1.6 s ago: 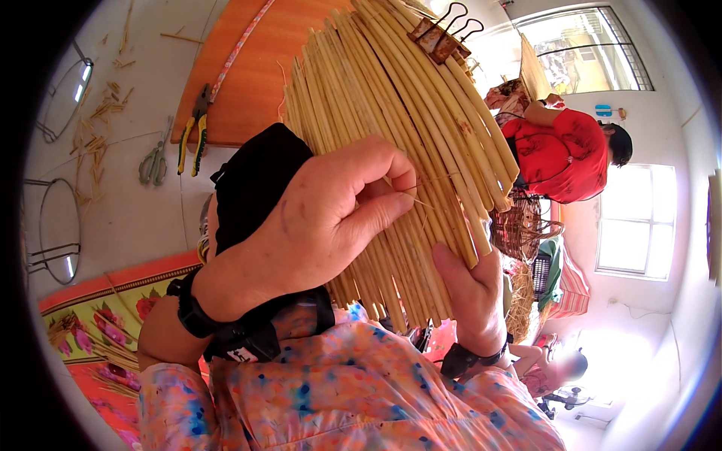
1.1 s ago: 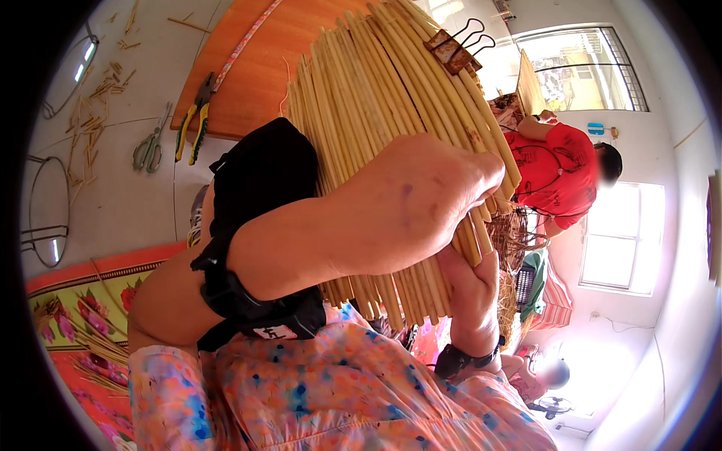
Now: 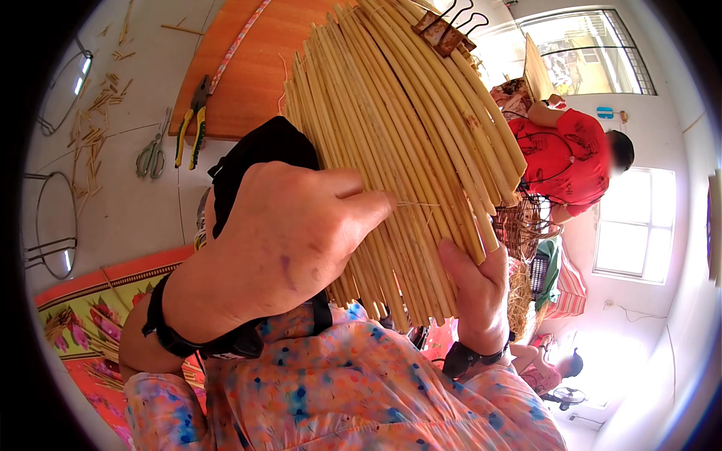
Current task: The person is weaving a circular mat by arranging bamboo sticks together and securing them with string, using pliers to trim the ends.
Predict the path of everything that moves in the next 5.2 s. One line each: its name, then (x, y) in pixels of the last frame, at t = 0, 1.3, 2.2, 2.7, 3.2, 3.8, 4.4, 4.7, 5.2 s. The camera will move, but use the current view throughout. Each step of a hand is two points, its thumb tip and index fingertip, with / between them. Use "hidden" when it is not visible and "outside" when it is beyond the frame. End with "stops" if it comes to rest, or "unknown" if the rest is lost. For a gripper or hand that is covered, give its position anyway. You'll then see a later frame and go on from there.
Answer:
round bamboo stick mat: (404, 163) (393, 152) (398, 153) (398, 157) (402, 157) (401, 156) (400, 157) (398, 155) (419, 159)
needle with white string: (408, 204) (409, 234) (395, 184) (402, 183) (401, 196) (407, 199) (408, 199) (406, 200) (352, 197)
left hand: (351, 219)/(383, 201) (384, 256)/(384, 247) (372, 183)/(364, 188) (376, 173)/(368, 175) (353, 202)/(383, 176) (361, 214)/(388, 199) (358, 214)/(386, 199) (350, 211)/(379, 200) (311, 193)/(352, 184)
right hand: (446, 240)/(430, 222) (456, 238)/(457, 196) (457, 237)/(456, 195) (453, 236)/(446, 201) (451, 237)/(435, 209) (448, 237)/(435, 208) (446, 238)/(430, 210) (437, 243)/(427, 208) (427, 296)/(408, 208)

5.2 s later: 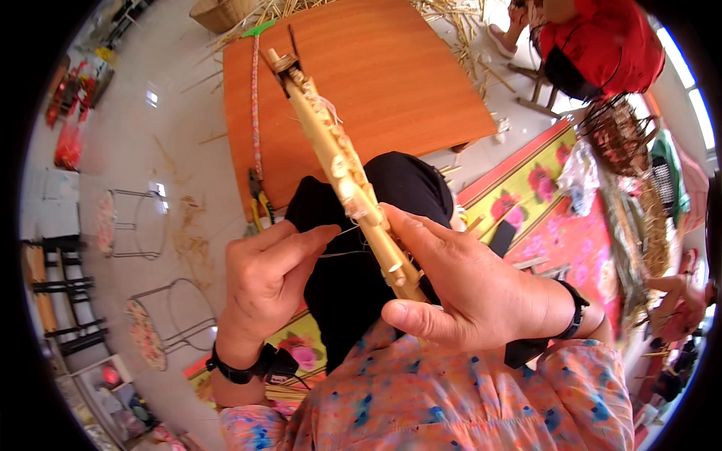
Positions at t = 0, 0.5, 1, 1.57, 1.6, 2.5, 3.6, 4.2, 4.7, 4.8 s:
round bamboo stick mat: (352, 186) (339, 186) (321, 187) (317, 186) (314, 187) (350, 185) (360, 178) (364, 177) (349, 186) (340, 187)
needle with white string: (344, 233) hidden hidden hidden hidden (363, 214) (367, 213) (366, 213) (362, 216) hidden
left hand: (312, 245)/(332, 226) (263, 258)/(276, 241) (243, 288)/(233, 262) (252, 284)/(247, 258) (256, 282)/(252, 255) (337, 248)/(353, 216) (336, 248)/(354, 218) (336, 245)/(354, 218) (323, 245)/(344, 220) (313, 247)/(333, 219)
right hand: (384, 316)/(391, 222) (401, 282)/(378, 230) (392, 290)/(361, 235) (390, 295)/(359, 223) (390, 297)/(359, 224) (412, 275)/(383, 209) (427, 273)/(397, 213) (428, 274)/(402, 216) (401, 297)/(380, 201) (392, 316)/(379, 205)

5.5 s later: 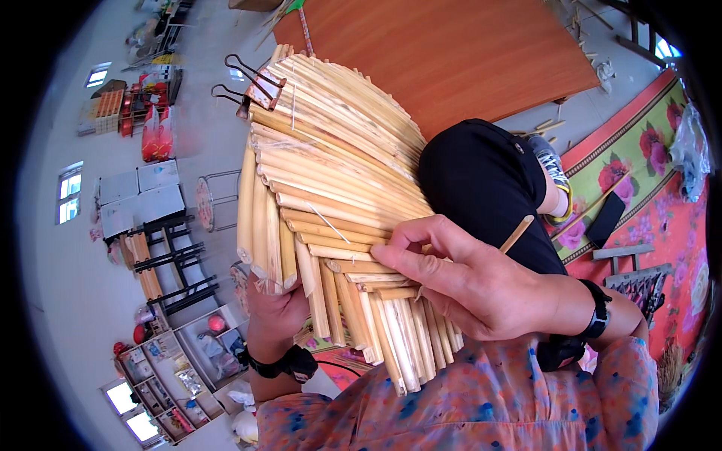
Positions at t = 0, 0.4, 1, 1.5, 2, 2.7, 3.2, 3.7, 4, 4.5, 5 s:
round bamboo stick mat: (338, 205) (334, 206) (337, 201) (330, 202) (328, 206) (326, 209) (328, 210) (329, 209) (327, 209) stops
left hand: (316, 270)/(307, 239) (310, 282)/(301, 256) (320, 287)/(314, 258) (335, 300)/(322, 265) (317, 302)/(306, 270) (323, 302)/(294, 254) (335, 295)/(316, 255) (331, 297)/(313, 258) (325, 291)/(303, 250) (321, 301)/(297, 258) (309, 294)/(288, 256)
right hand: (424, 295)/(381, 254) (426, 298)/(375, 259) (426, 293)/(375, 245) (422, 294)/(368, 249) (419, 300)/(364, 256) (415, 313)/(359, 263) (422, 328)/(365, 260) (423, 323)/(362, 259) (422, 324)/(361, 258) (417, 322)/(361, 258) (418, 318)/(362, 256)

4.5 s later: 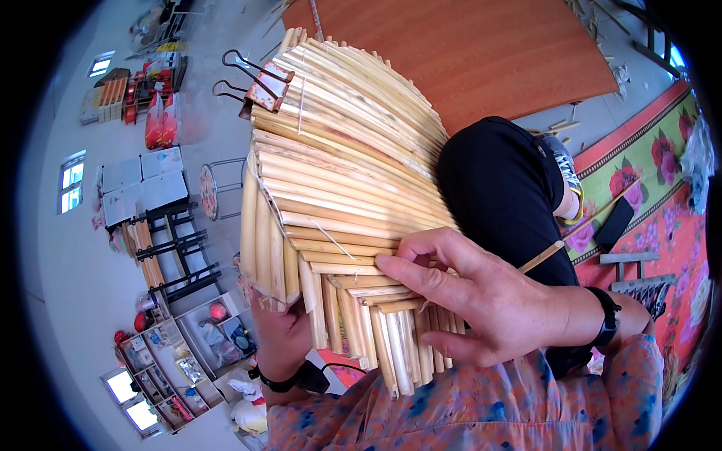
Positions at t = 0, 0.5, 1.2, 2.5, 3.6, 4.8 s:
round bamboo stick mat: (345, 203) (343, 208) (347, 202) (350, 204) (380, 215) (414, 183)
left hand: (333, 298)/(310, 253) (322, 291)/(301, 251) (324, 286)/(315, 260) (331, 287)/(313, 250) (395, 274)/(403, 260) (396, 266)/(397, 255)
right hand: (435, 326)/(385, 261) (436, 322)/(385, 259) (441, 329)/(386, 259) (436, 349)/(386, 261) (416, 376)/(426, 236) (464, 316)/(464, 254)

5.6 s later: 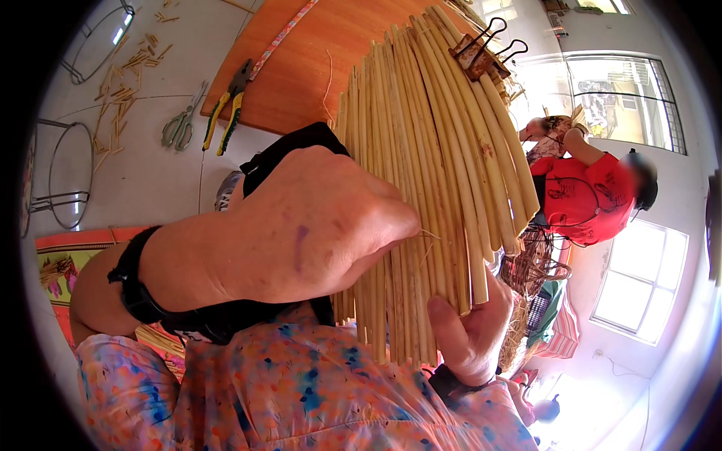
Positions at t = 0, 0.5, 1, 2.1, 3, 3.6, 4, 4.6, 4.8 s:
round bamboo stick mat: (429, 186) (428, 187) (429, 188) (426, 189) (399, 164) (396, 158) (389, 156) stops
needle with white string: (429, 233) (429, 234) (429, 234) (412, 232) hidden hidden hidden hidden hidden
left hand: (370, 240)/(394, 229) (367, 240)/(393, 230) (365, 241)/(390, 231) (371, 234)/(394, 228) (252, 203)/(277, 134) (227, 244)/(234, 194) (241, 249)/(240, 196) (224, 255)/(217, 201) (224, 254)/(214, 197)
right hand: (432, 300)/(440, 253) (432, 301)/(440, 250) (432, 301)/(441, 251) (410, 311)/(441, 230) (378, 303)/(414, 232) (374, 305)/(413, 230) (366, 310)/(411, 230) (368, 311)/(404, 234) (368, 310)/(402, 233)

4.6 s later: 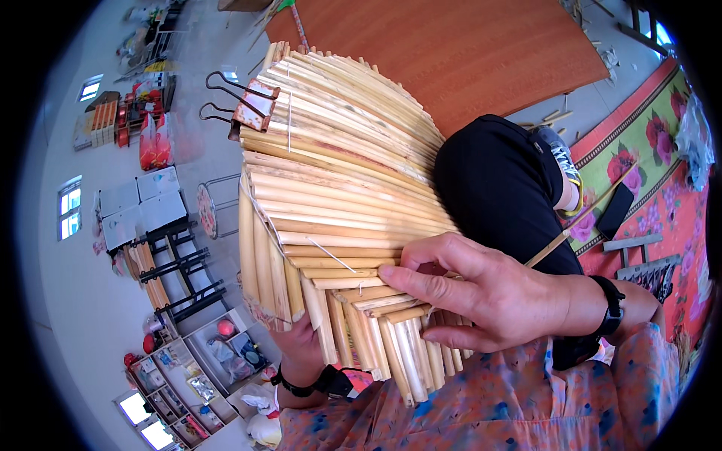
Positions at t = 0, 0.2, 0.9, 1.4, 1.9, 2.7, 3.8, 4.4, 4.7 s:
round bamboo stick mat: (344, 212) (344, 212) (344, 215) (345, 213) (342, 218) (356, 230) (355, 240) (417, 210) (434, 198)
yellow and black pliers: hidden hidden hidden hidden hidden hidden (356, 151) (377, 234) (479, 256)
left hand: (339, 310)/(325, 281) (338, 309)/(324, 279) (339, 302)/(321, 271) (355, 288)/(331, 250) (335, 308)/(300, 271) (356, 280)/(342, 251) (374, 172)/(360, 172) (393, 301)/(374, 281) (450, 313)/(442, 293)
right hand: (436, 332)/(389, 274) (435, 332)/(388, 273) (438, 325)/(384, 266) (444, 327)/(380, 265) (437, 331)/(378, 276) (438, 356)/(397, 255) (399, 383)/(461, 298) (456, 275)/(496, 267) (476, 248)/(521, 246)

